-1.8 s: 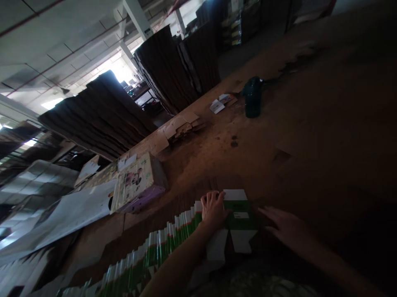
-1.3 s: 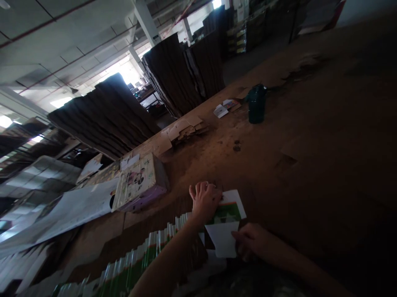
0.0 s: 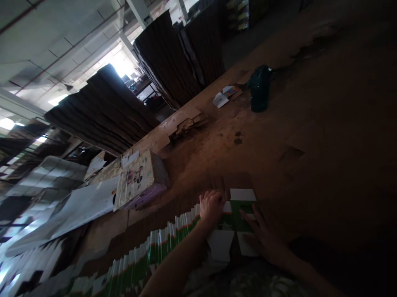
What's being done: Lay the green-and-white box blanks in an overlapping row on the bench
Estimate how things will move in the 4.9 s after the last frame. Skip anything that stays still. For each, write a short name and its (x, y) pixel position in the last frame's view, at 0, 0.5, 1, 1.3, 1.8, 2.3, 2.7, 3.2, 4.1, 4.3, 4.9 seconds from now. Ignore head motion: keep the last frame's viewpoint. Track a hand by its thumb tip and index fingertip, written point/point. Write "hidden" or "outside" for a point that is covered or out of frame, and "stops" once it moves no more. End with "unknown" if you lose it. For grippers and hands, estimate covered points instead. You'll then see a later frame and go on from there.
left hand: (222, 200)/(222, 203) (233, 209)/(233, 192) (224, 199)/(224, 194) (222, 197)/(224, 199) (224, 197)/(225, 200) (224, 197)/(224, 199) (235, 209)/(232, 190) (223, 195)/(224, 191) (236, 208)/(233, 191) (237, 206)/(231, 188) (226, 198)/(227, 200)
right hand: (242, 233)/(240, 212) (293, 228)/(285, 204) (275, 219)/(276, 210) (266, 214)/(257, 206) (246, 233)/(241, 213) (250, 237)/(243, 214) (292, 227)/(277, 204) (257, 226)/(260, 229) (296, 228)/(278, 207) (300, 227)/(283, 201) (294, 205)/(286, 202)

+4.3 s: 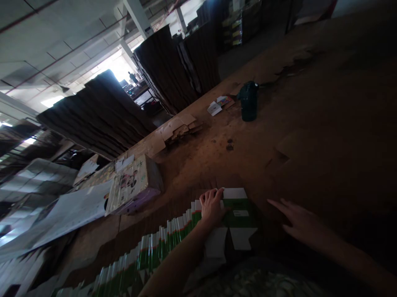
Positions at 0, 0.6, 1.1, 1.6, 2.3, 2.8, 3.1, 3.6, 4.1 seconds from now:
green-and-white box blank: hidden hidden hidden hidden (222, 220) (228, 220) (228, 219) (229, 218) hidden
left hand: (228, 205)/(223, 189) (218, 199)/(219, 201) (217, 199)/(218, 201) (229, 210)/(226, 192) (221, 198)/(220, 198) (218, 197)/(218, 200) (231, 208)/(227, 191) (228, 203)/(224, 184) (220, 197)/(220, 199)
right hand: (284, 223)/(269, 201) (279, 203)/(272, 202) (240, 232)/(236, 214) (277, 228)/(261, 208) (285, 207)/(288, 197) (242, 228)/(239, 209) (242, 227)/(239, 209) (269, 219)/(261, 207) unknown

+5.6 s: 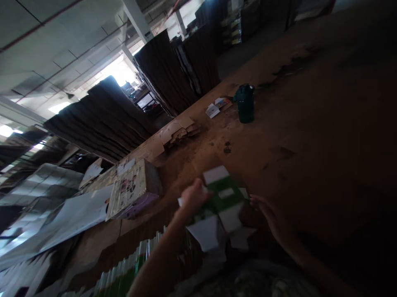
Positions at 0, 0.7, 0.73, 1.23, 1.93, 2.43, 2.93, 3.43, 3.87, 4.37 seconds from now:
green-and-white box blank: (216, 208) (189, 188) (190, 188) (185, 186) (230, 220) hidden hidden hidden hidden hidden
green-and-white box blank: hidden hidden hidden hidden hidden (219, 220) (230, 223) (229, 223) (230, 221) hidden
left hand: (210, 192)/(203, 188) (183, 175)/(182, 176) (184, 175)/(183, 175) (177, 173)/(178, 175) (232, 210)/(229, 188) (222, 194)/(220, 188) (219, 200)/(221, 202) (225, 204)/(223, 194) (230, 213)/(229, 193) (225, 198)/(221, 195)
right hand: (254, 207)/(243, 198) (233, 244)/(228, 231) (234, 245)/(229, 235) (234, 156)/(240, 149) (293, 221)/(285, 207) (234, 226)/(238, 242) (255, 219)/(249, 206) (242, 233)/(239, 214) (303, 225)/(287, 200) (275, 218)/(277, 206)

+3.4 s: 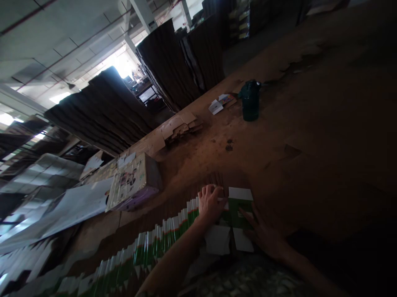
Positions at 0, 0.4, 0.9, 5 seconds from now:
left hand: (226, 200)/(224, 191) (230, 209)/(230, 190) (226, 195)/(222, 191) (213, 191)/(215, 181)
right hand: (242, 229)/(240, 210) (303, 222)/(288, 197) (276, 214)/(278, 203) (229, 229)/(233, 228)

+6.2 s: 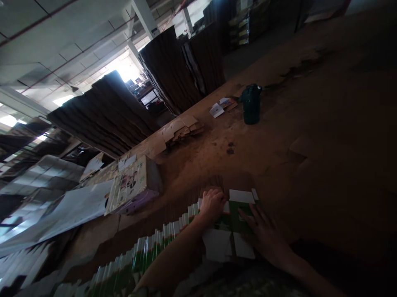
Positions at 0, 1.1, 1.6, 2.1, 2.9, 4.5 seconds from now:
green-and-white box blank: (231, 225) (243, 218) (237, 216) (231, 215) stops
left hand: (224, 198)/(223, 202) (253, 195)/(254, 185) unknown
right hand: (242, 232)/(238, 211) (272, 201)/(261, 199) (315, 149)/(309, 150) (304, 179)/(293, 179) (295, 211)/(283, 205) (293, 192)/(279, 189)

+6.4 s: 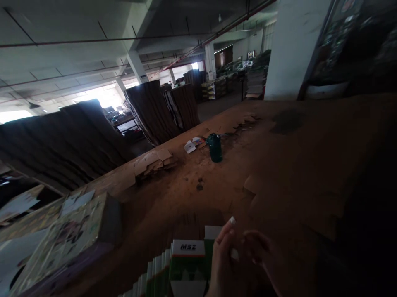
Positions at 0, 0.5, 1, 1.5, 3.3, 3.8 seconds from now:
green-and-white box blank: hidden hidden hidden (204, 264) (219, 276) hidden
left hand: (234, 227)/(236, 220) (222, 246)/(219, 224) (209, 261)/(214, 234) (200, 229)/(200, 219) (212, 261)/(210, 239) unknown
right hand: (244, 234)/(243, 238) (290, 248)/(295, 267) (295, 296)/(283, 263) (219, 263)/(219, 270) unknown

